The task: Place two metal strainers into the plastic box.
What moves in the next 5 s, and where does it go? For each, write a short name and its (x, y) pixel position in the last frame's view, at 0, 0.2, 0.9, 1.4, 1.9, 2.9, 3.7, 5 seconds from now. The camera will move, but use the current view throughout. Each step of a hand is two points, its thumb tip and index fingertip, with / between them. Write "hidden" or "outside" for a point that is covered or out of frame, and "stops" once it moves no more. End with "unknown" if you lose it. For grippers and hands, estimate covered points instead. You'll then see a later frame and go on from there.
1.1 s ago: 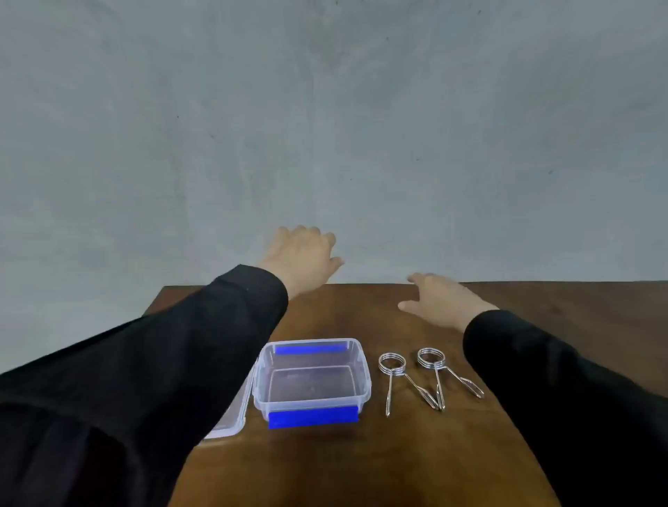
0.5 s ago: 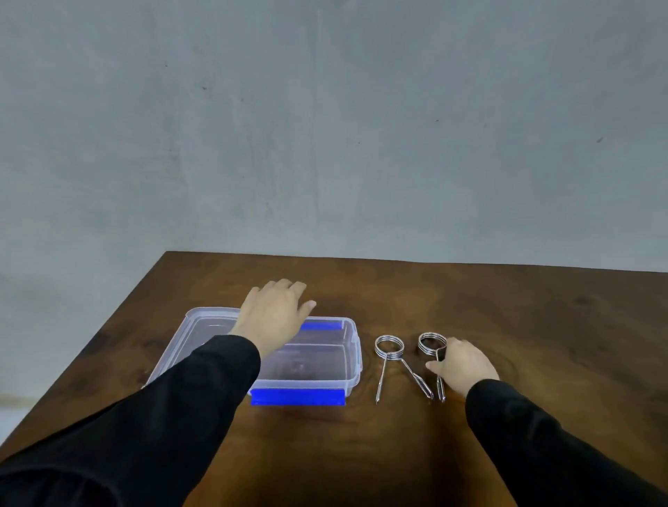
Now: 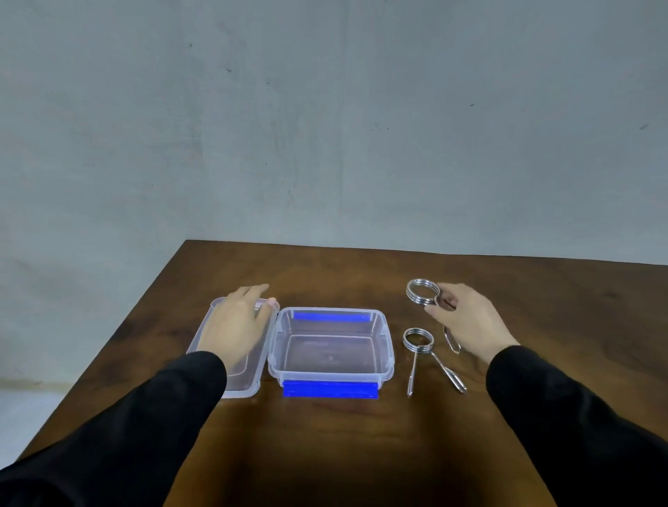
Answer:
metal coil strainer with two handles: (436, 304) (370, 299) (314, 354) stops
metal coil strainer with two handles: (426, 356) (426, 356) (426, 356) (426, 356) (426, 356) (381, 296) (311, 351) (310, 346)
left hand: (270, 300)/(265, 285) (253, 326)/(250, 310) (260, 331)/(260, 316) stops
right hand: (429, 305)/(428, 296) (365, 307)/(359, 286) (311, 361)/(303, 339) (314, 345)/(312, 319) (405, 359)/(438, 352) (382, 310)/(380, 282) (311, 362)/(305, 335) (354, 316)/(356, 298)

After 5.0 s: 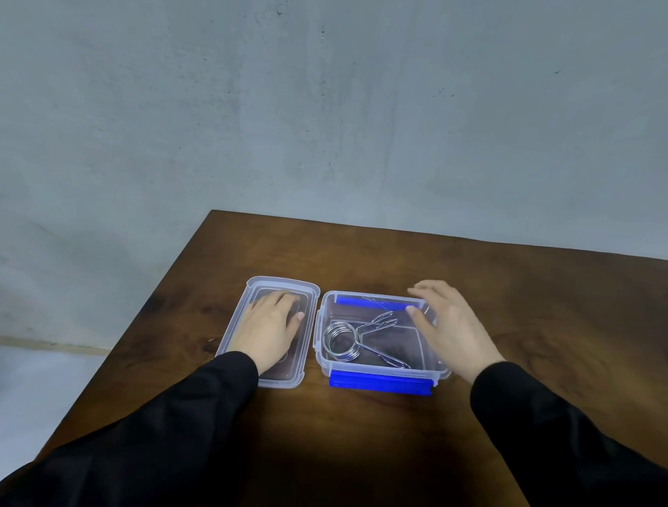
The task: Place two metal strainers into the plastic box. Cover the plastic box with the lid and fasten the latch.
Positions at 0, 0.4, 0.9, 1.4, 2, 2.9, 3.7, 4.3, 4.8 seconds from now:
clear plastic lid with label: (270, 330) (270, 330) (301, 272) (388, 299) (383, 330) stops
left hand: (300, 313)/(299, 300) (283, 396)/(282, 388) (280, 299)/(284, 285) (324, 267)/(327, 265) (334, 304)/(337, 301) (358, 292)/(344, 275) (355, 369)/(351, 334) (349, 373)/(346, 344) (346, 364)/(345, 348)
right hand: (410, 306)/(410, 286) (431, 321)/(436, 298) (436, 309)/(446, 285) (450, 297)/(441, 290) (437, 329)/(439, 351) (419, 288)/(412, 306) (422, 390)/(422, 357) (440, 375)/(425, 355) (429, 376)/(423, 356)

